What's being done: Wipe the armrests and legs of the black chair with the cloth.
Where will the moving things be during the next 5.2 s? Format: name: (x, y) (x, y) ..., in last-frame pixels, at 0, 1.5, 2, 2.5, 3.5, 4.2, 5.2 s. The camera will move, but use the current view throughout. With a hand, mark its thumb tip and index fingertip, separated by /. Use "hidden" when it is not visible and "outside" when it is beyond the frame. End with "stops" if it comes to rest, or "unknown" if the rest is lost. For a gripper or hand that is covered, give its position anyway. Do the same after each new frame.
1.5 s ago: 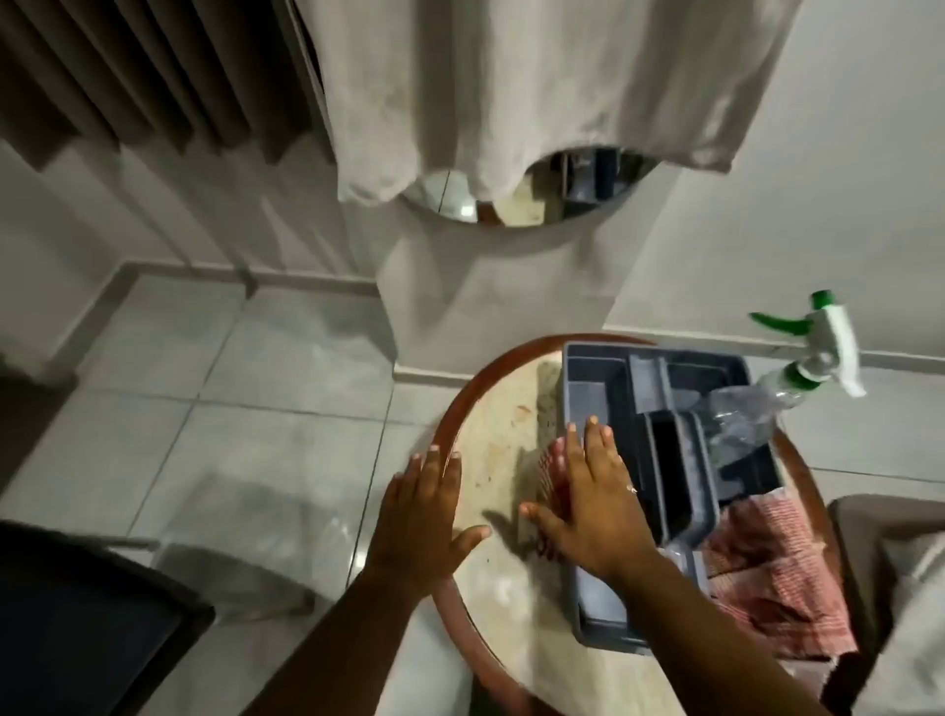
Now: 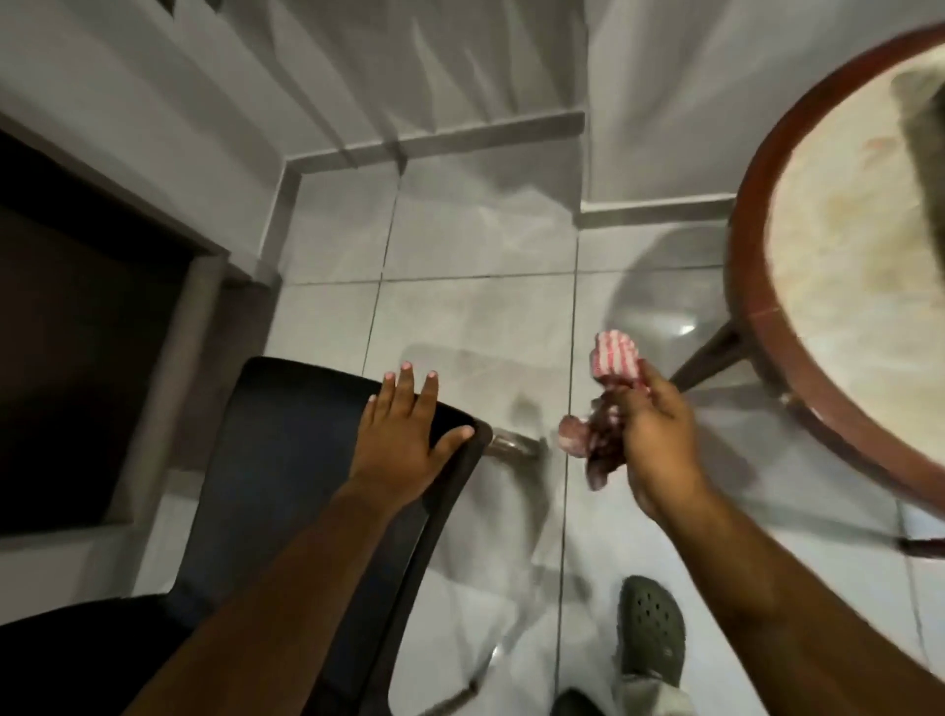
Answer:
red and white checkered cloth: (607, 406) (497, 440) (503, 433) (519, 447) (519, 444) (501, 433) (494, 428)
left hand: (469, 425)/(428, 366) (466, 441)/(444, 394) (465, 443)/(445, 394) (463, 445)/(447, 397) (459, 442)/(441, 399) (464, 445)/(446, 398) (463, 450)/(445, 396)
right hand: (610, 386)/(604, 352) (509, 426)/(486, 422) (522, 433)/(504, 414) (532, 433)/(519, 437) (529, 433)/(525, 433) (515, 426)/(495, 417) (499, 435)/(487, 427)

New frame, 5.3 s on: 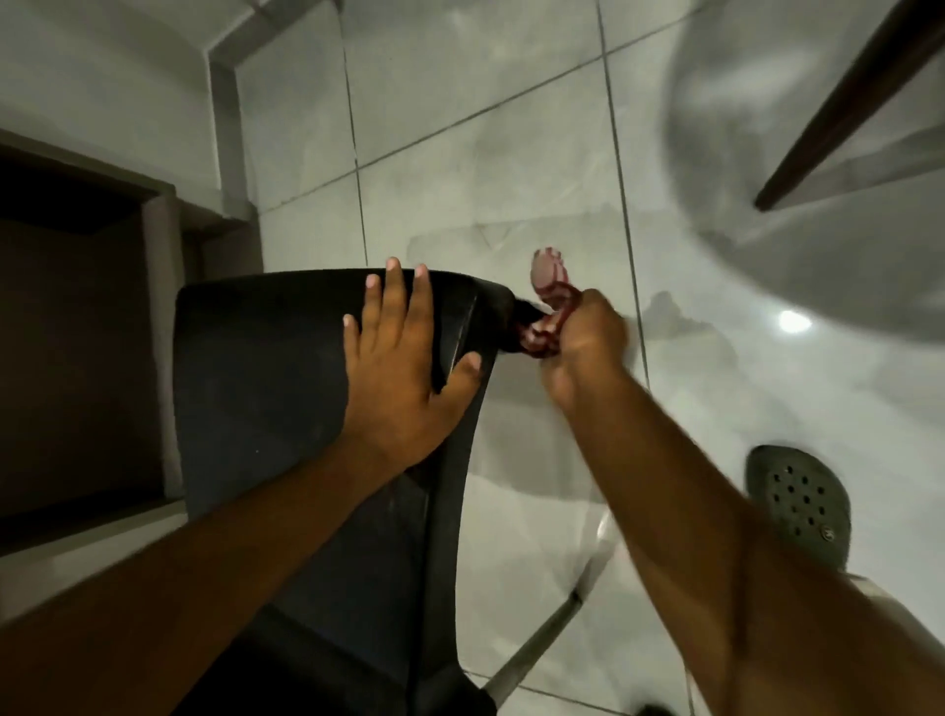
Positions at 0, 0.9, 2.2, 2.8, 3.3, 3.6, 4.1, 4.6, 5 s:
red and white checkered cloth: (549, 303) (481, 678) (528, 632) (524, 634) (538, 626) (485, 671) (541, 621) (495, 664) (511, 648)
left hand: (465, 351)/(415, 265) (441, 572)/(377, 495) (437, 568)/(378, 490) (434, 565)/(377, 489) (436, 567)/(380, 492) stops
right hand: (557, 313)/(541, 304) (504, 665)/(485, 680) (538, 622)/(508, 613) (533, 622)/(506, 619) (549, 610)/(522, 607) (496, 653)/(483, 653) (545, 595)/(527, 605) (490, 644)/(480, 655) (519, 631)/(499, 636)

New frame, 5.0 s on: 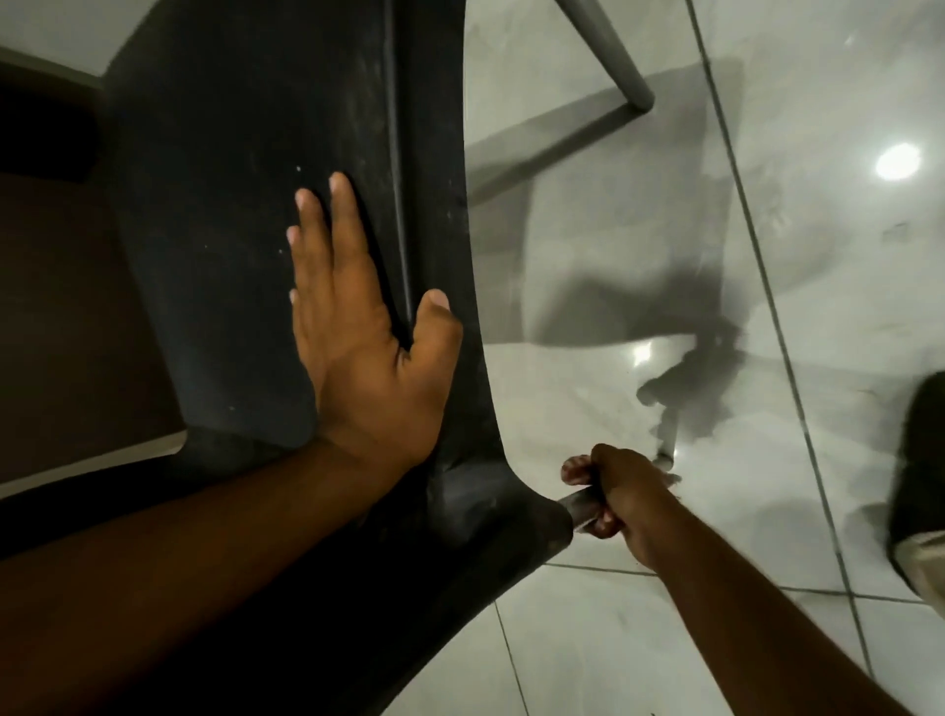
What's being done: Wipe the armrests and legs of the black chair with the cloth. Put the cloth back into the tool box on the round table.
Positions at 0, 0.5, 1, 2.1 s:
red and white checkered cloth: (589, 490) (639, 471) hidden hidden
right hand: (597, 471)/(571, 478) (621, 438)/(620, 468) unknown

